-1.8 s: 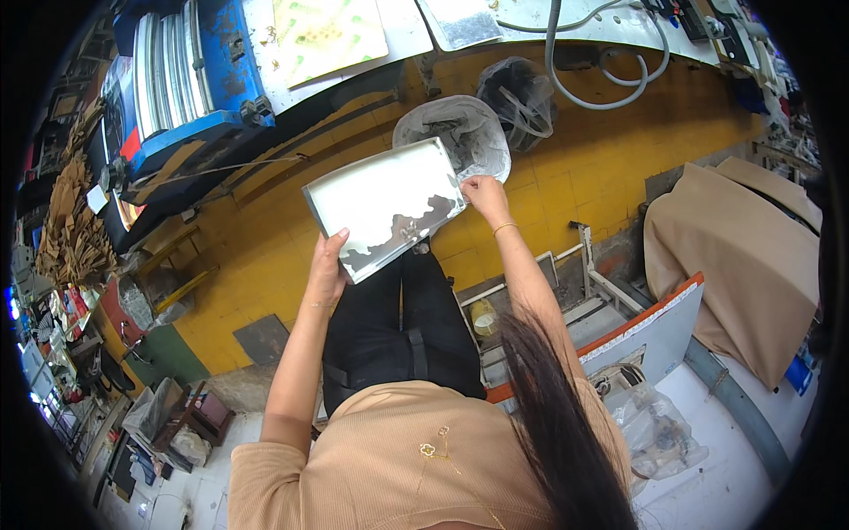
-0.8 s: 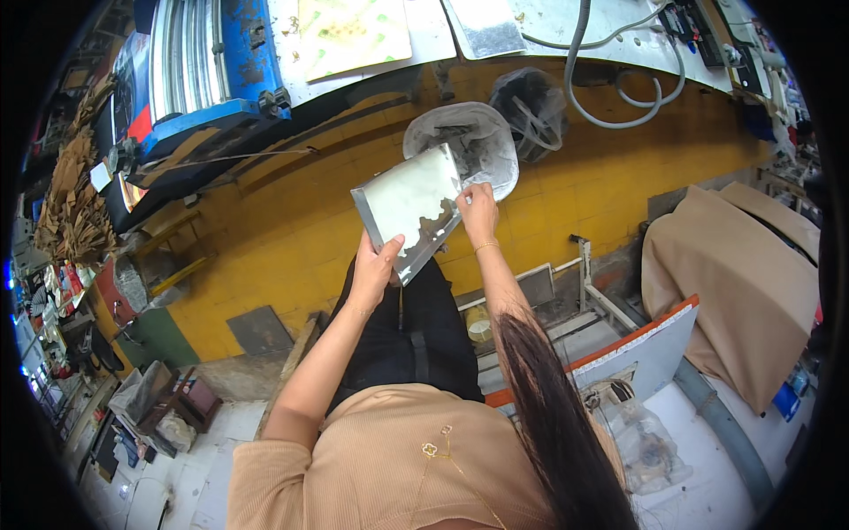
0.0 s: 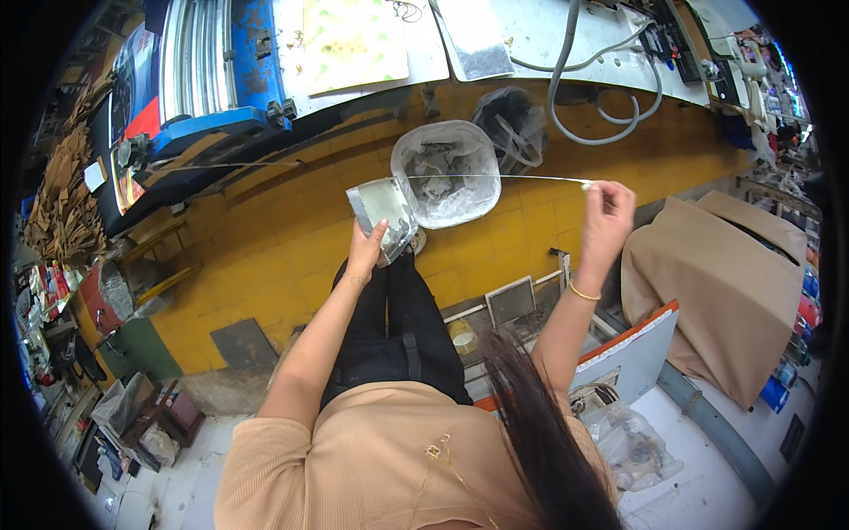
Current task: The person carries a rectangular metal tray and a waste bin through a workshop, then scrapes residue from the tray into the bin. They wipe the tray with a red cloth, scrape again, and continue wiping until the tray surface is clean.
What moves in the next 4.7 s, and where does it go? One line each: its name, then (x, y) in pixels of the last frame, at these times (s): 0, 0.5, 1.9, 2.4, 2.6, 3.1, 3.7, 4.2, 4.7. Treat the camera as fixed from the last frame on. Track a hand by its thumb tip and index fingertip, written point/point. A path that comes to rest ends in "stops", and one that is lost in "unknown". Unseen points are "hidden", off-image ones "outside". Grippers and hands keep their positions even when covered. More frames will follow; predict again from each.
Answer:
rectangular metal tray: (383, 217) (381, 215) (409, 205) (413, 214) (414, 212) (417, 229) (393, 216) (412, 213) (419, 222)
stringy white glue residue: (584, 184) (651, 193) hidden hidden hidden hidden hidden hidden hidden
left hand: (384, 218)/(374, 212) (372, 218)/(365, 213) (364, 263)/(364, 240) (361, 268)/(363, 249) (357, 268)/(365, 239) (355, 271)/(377, 232) (354, 249)/(352, 228) (338, 260)/(354, 224) (341, 264)/(353, 227)
right hand: (593, 186)/(595, 188) (657, 194)/(656, 195) (483, 155)/(470, 140) (481, 172)/(474, 153) (484, 172)/(481, 160) (487, 187)/(485, 185) (579, 168)/(574, 168) (491, 172)/(490, 170) (492, 169)/(492, 167)

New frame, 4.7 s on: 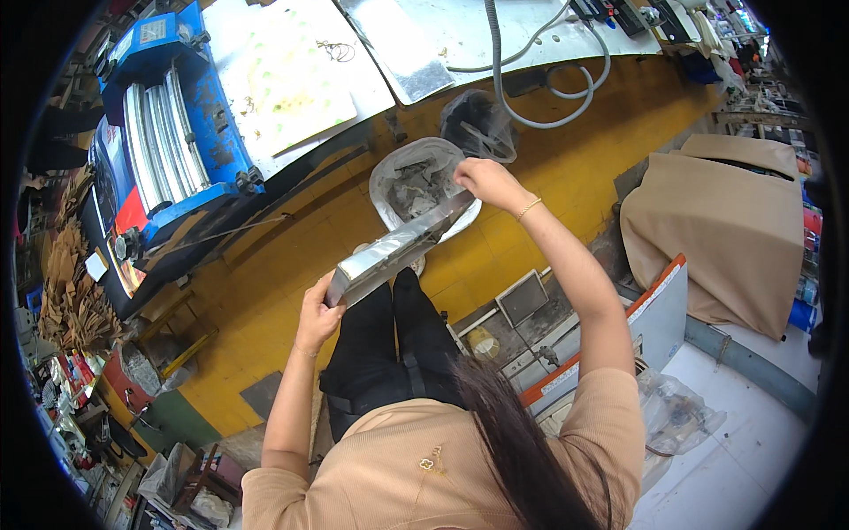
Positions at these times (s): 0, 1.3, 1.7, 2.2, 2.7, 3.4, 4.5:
rectangular metal tray: (402, 248) (374, 253) (372, 252) (366, 228) (355, 238) (340, 234) (387, 227)
stringy white glue residue: hidden hidden hidden (431, 201) (499, 175) (542, 182) hidden
left hand: (339, 304)/(342, 267) (351, 282)/(338, 257) (352, 280)/(339, 256) (336, 240)/(332, 234) (326, 238)/(324, 238) (327, 242)/(319, 242) (372, 239)/(360, 222)
right hand: (460, 180)/(460, 178) (402, 187)/(409, 177) (398, 184)/(404, 182) (433, 201)/(439, 199) (529, 173)/(531, 177) (554, 183)/(555, 189) (356, 181)/(360, 170)

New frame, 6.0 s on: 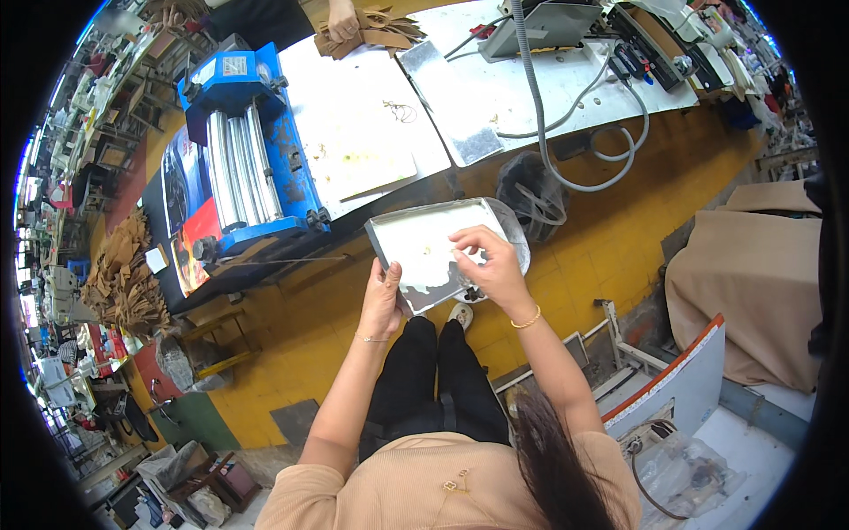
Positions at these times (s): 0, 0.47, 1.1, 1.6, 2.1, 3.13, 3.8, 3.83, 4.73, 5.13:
rectangular metal tray: (435, 252) (425, 263) (403, 270) (386, 283) (392, 292) (417, 287) (449, 269) (451, 268) (446, 275) (429, 278)
stringy white glue residue: (474, 254) (555, 237) (613, 249) (559, 247) (505, 252) hidden hidden hidden (437, 288) (583, 217)
left hand: (396, 259)/(400, 249) (384, 269)/(388, 260) (376, 275)/(375, 272) (359, 288)/(359, 286) (371, 298)/(369, 297) (363, 289)/(377, 274) (353, 270)/(379, 256) (354, 268)/(380, 255) (361, 272)/(388, 265) (341, 277)/(367, 268)
right hand: (458, 254)/(462, 251) (570, 245)/(571, 243) (650, 260)/(649, 258) (581, 252)/(584, 247) (516, 252)/(516, 247) (413, 252)/(409, 243) (449, 289)/(445, 281) (445, 299)/(442, 292) (423, 287)/(425, 284) (583, 218)/(584, 217)

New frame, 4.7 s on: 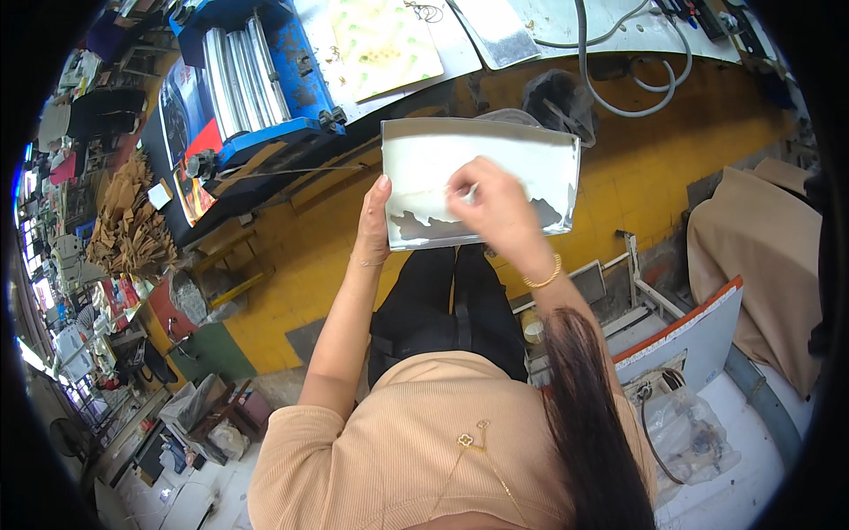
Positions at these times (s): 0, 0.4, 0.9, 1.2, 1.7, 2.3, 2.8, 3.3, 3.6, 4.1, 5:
rectangular metal tray: (478, 180) (457, 184) (427, 188) (413, 197) (402, 213) (409, 225) (423, 225) (452, 196) (437, 168) (414, 46) (402, 42)
stringy white glue residue: (470, 193) (629, 136) hidden hidden hidden hidden hidden hidden hidden hidden hidden
left hand: (382, 175)/(411, 169) (358, 183)/(387, 173) (362, 191)/(384, 186) (348, 208)/(365, 201) (329, 224)/(346, 214) (345, 232)/(353, 223) (359, 217)/(366, 215) (359, 207)/(376, 195) (342, 208)/(364, 180) (378, 110)/(387, 90) (339, 91)/(385, 88)
right hand: (454, 192)/(456, 189) (630, 137)/(630, 137) (564, 170)/(568, 172) (533, 168)/(544, 169) (526, 156)/(518, 151) (524, 167)/(518, 174) (543, 217)/(534, 224) (560, 198)/(566, 194) (591, 165)/(596, 150) (618, 204)/(635, 167) outside

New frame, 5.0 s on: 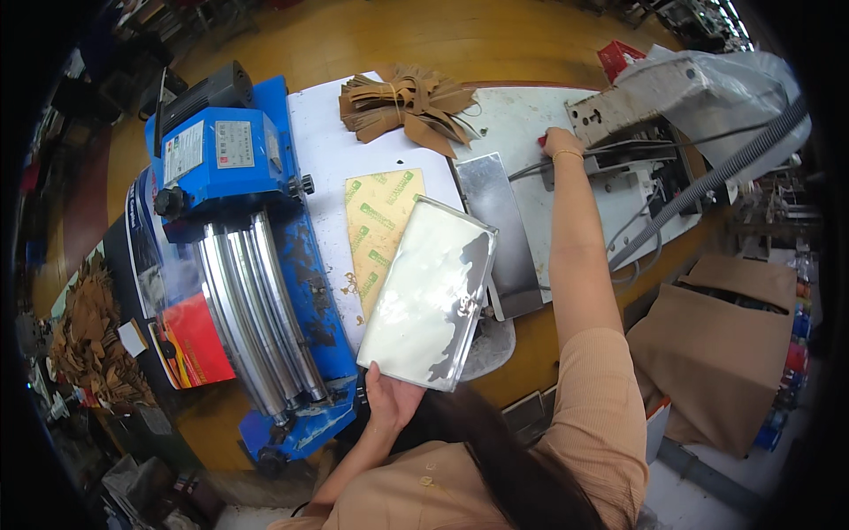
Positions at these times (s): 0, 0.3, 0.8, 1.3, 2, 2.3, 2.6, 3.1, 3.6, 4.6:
rectangular metal tray: (428, 294) (433, 295) (451, 304) (463, 301) (518, 377) (520, 402) (507, 409) (504, 418) (501, 415) (485, 417)
red cloth: (544, 140) (535, 122) (529, 260) (558, 328) (556, 281) (559, 304) (579, 355) (552, 317) (564, 324) (522, 368)
left hand: (373, 361)/(403, 334) (350, 363)/(403, 333) (364, 352)/(425, 326) (430, 325)/(432, 302) (497, 436)/(487, 374) (493, 453)/(487, 402) (482, 461)/(474, 407) (476, 466)/(474, 419) (460, 462)/(468, 413) (452, 462)/(461, 405)
right hand: (549, 138)/(550, 137) (538, 110)/(535, 109) (536, 248)/(527, 233) (561, 333)/(556, 317) (557, 294)/(563, 282) (556, 320)/(558, 317) (579, 363)/(585, 352) (543, 328)/(559, 310) (557, 330)/(563, 323) (511, 375)/(522, 378)

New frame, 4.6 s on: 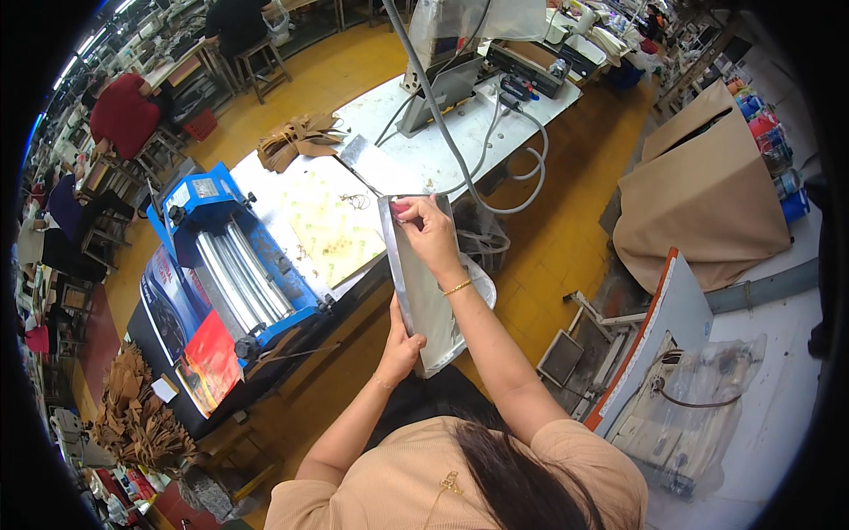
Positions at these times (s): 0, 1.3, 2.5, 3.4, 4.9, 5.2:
red cloth: (402, 211) (416, 246) (455, 222) (425, 269) (460, 220) (443, 266)
left hand: (422, 342)/(402, 287) (407, 344)/(401, 284) (418, 346)/(408, 283) (405, 335)/(398, 272) (409, 329)/(400, 265) (404, 325)/(393, 266)
right hand: (400, 221)/(404, 216) (425, 242)/(407, 239) (462, 231)/(455, 212) (441, 272)/(421, 260) (465, 223)/(459, 213) (456, 267)/(444, 257)

